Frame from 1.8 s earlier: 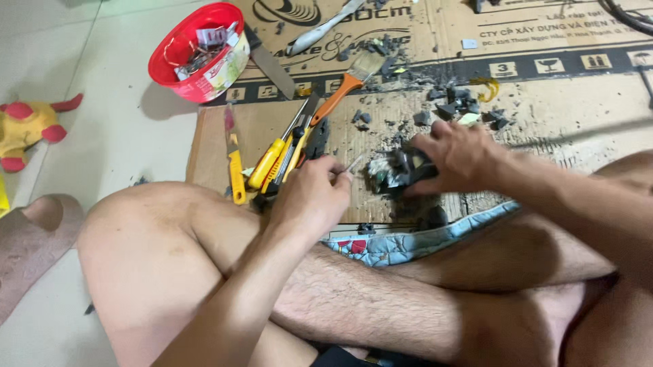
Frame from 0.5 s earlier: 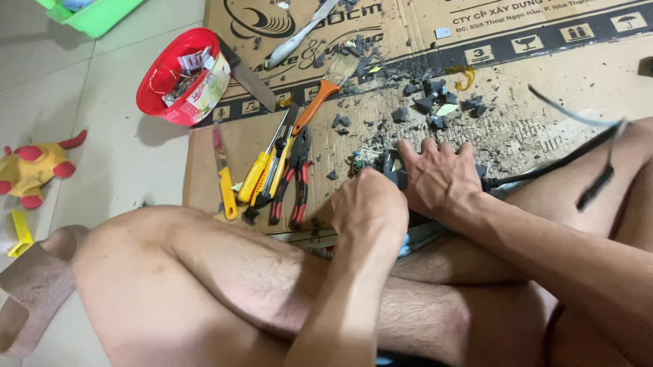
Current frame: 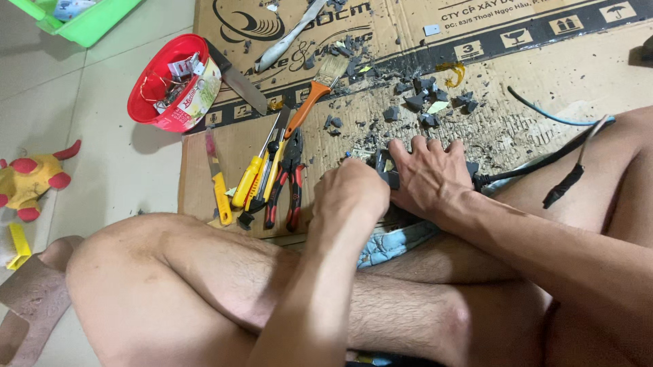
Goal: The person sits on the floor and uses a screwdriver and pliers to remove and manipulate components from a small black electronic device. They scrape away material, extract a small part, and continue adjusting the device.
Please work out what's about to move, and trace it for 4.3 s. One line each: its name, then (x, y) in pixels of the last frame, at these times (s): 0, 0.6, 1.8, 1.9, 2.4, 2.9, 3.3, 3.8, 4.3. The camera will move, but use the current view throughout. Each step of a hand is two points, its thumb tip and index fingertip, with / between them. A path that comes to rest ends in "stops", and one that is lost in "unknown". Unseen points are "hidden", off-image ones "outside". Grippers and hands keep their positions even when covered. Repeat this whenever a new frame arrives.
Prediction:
black electronic device with cable: (413, 173) (416, 175) (409, 157) (413, 158) (422, 152) stops
red and black pliers: (288, 179) (288, 179) (286, 167) (287, 166) (288, 172) (311, 186) (333, 188) (340, 205) (350, 203)
left hand: (366, 189)/(369, 194) (375, 195)/(373, 194) (294, 196)/(284, 180) (292, 197)/(280, 180) (308, 204)/(282, 184) (318, 217)/(313, 179) (342, 201)/(330, 176) (359, 209)/(357, 200) (367, 195)/(363, 199)
right hand: (388, 197)/(403, 158) (393, 191)/(405, 162) (391, 181)/(405, 135) (399, 185)/(409, 137) (419, 178)/(419, 131) (423, 182)/(415, 137) (419, 185)/(412, 135) (418, 177)/(416, 138) (416, 177)/(418, 135)

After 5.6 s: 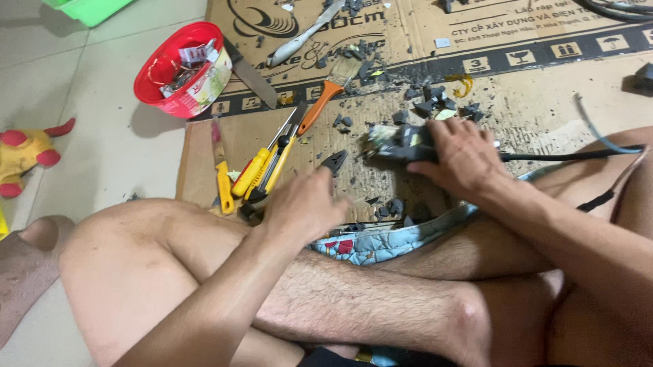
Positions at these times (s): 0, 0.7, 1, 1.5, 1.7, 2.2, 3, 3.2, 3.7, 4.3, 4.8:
black electronic device with cable: (420, 145) (425, 155) (412, 169) stops
amber-handled screwdriver: hidden hidden (338, 195) (358, 187) (360, 189) (364, 192) hidden hidden hidden hidden (359, 206)
red and black pliers: (318, 178) (306, 191) stops
left hand: (345, 202)/(330, 190) (325, 241)/(322, 238) (341, 211)/(340, 210) (352, 189)/(351, 198) (356, 181)/(341, 192) (351, 188)/(356, 195) (372, 221)/(376, 223) (378, 218)/(375, 218) (366, 180)/(358, 183) (367, 219)/(377, 228) (367, 222)/(367, 205)
right hand: (411, 169)/(428, 126) (409, 177)/(424, 133) (395, 194)/(406, 149) (390, 199)/(402, 154) (390, 201)/(400, 155) (388, 197)/(401, 155) (389, 196)/(404, 153) (390, 195)/(405, 154) (389, 197)/(404, 155) stops

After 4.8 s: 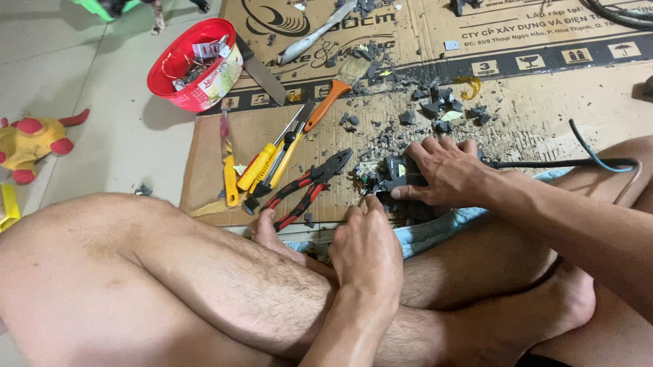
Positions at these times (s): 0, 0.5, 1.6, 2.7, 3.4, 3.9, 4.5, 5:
black electronic device with cable: (413, 172) (419, 172) (414, 172) (417, 171) (417, 172) (416, 170) (414, 169) (429, 171)
left hand: (369, 218)/(369, 202) (372, 189)/(369, 186) (370, 205)/(370, 197) (363, 205)/(369, 200) (373, 209)/(370, 199) (363, 211)/(361, 193) (371, 205)/(373, 199) (360, 204)/(361, 199)
right hand: (392, 197)/(412, 158) (392, 196)/(415, 158) (386, 189)/(413, 157) (388, 193)/(413, 157) (391, 191)/(417, 155) (390, 190)/(414, 154) (383, 181)/(405, 142) (375, 181)/(378, 169)

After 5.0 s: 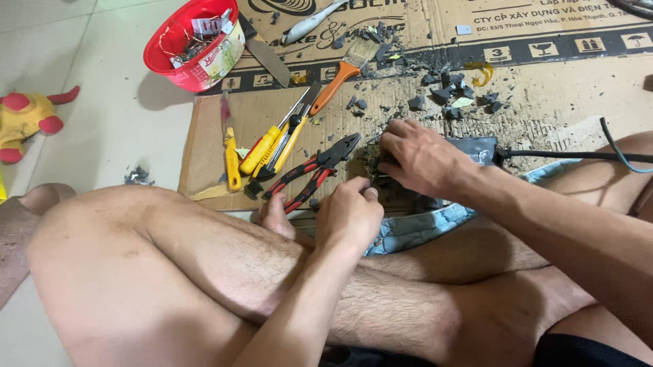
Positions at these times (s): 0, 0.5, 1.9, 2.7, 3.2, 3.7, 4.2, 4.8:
amber-handled screwdriver: (367, 189) (362, 185) (403, 156) (406, 149) (408, 145) (396, 144) hidden hidden
left hand: (371, 189)/(370, 184) (367, 188)/(372, 184) (369, 177)/(360, 177) (366, 175)/(362, 170) (388, 201)/(384, 203) (358, 172)/(363, 182) (385, 184)/(380, 189) (376, 170)/(372, 174)
right hand: (383, 167)/(385, 155) (384, 146)/(391, 144) (397, 178)/(425, 140) stops

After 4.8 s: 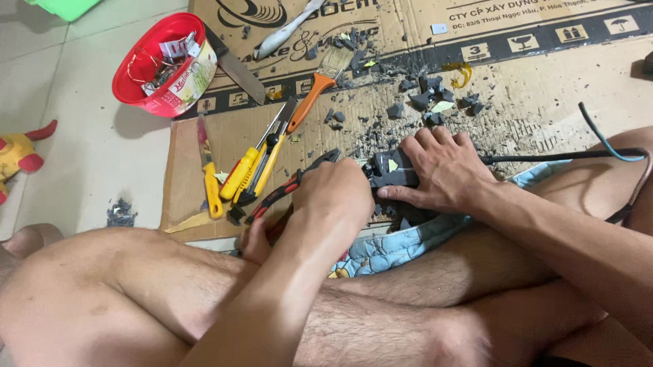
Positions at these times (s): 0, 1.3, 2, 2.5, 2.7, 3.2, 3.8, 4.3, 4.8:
amber-handled screwdriver: hidden (342, 200) (333, 210) (315, 223) (315, 229) stops
red and black pliers: (296, 183) (296, 183) (296, 183) (296, 183) (296, 183) (301, 186) (295, 170) (310, 163) (319, 211)
left hand: (350, 195)/(349, 196) (341, 200)/(344, 199) (340, 215)/(349, 202) (336, 222)/(334, 213) (328, 208)/(322, 194) (293, 216)/(288, 187) (300, 184)/(294, 166) (324, 165)/(312, 155) (343, 213)/(336, 222)
right hand: (377, 195)/(410, 153) (379, 193)/(409, 152) (354, 192)/(362, 159) (356, 197)/(365, 166) (354, 177)/(362, 167) (357, 161)/(369, 156) (389, 154)/(426, 141) (394, 159)/(426, 144) (392, 157)/(425, 149)

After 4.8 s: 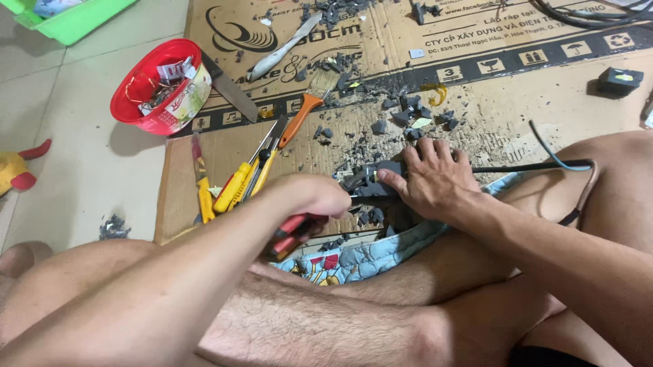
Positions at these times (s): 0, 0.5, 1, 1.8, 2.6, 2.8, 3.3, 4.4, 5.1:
black electronic device with cable: (403, 179) (403, 179) (401, 179) (404, 178) (398, 178) (400, 181) (392, 182) (437, 154) (425, 166)
amber-handled screwdriver: (307, 231) (307, 231) (307, 231) (307, 231) (307, 231) (307, 231) (300, 214) (294, 225) hidden
red and black pliers: (311, 219) (313, 209) (299, 203) (296, 204) (296, 204) (296, 204) (294, 196) stops
orange-handled paintbrush: (310, 102) (310, 102) (310, 102) (310, 102) (310, 102) (310, 102) (310, 102) (306, 98) (360, 162)
small electronic component: hidden hidden (342, 175) (360, 204) hidden hidden hidden hidden hidden
left hand: (334, 221)/(327, 230) (330, 224)/(317, 226) (308, 218)/(302, 215) (360, 209)/(365, 209) (201, 128)/(212, 130) (290, 206)/(289, 200) (297, 227)/(297, 207) (307, 148)/(303, 141) (336, 153)/(343, 154)
right hand: (378, 168)/(409, 161) (377, 192)/(356, 164) (390, 173)/(391, 168) (380, 212)/(369, 198) (380, 188)/(382, 181) (370, 207)/(367, 189) (371, 209)/(378, 151) (439, 185)/(430, 135) (427, 196)/(420, 150)

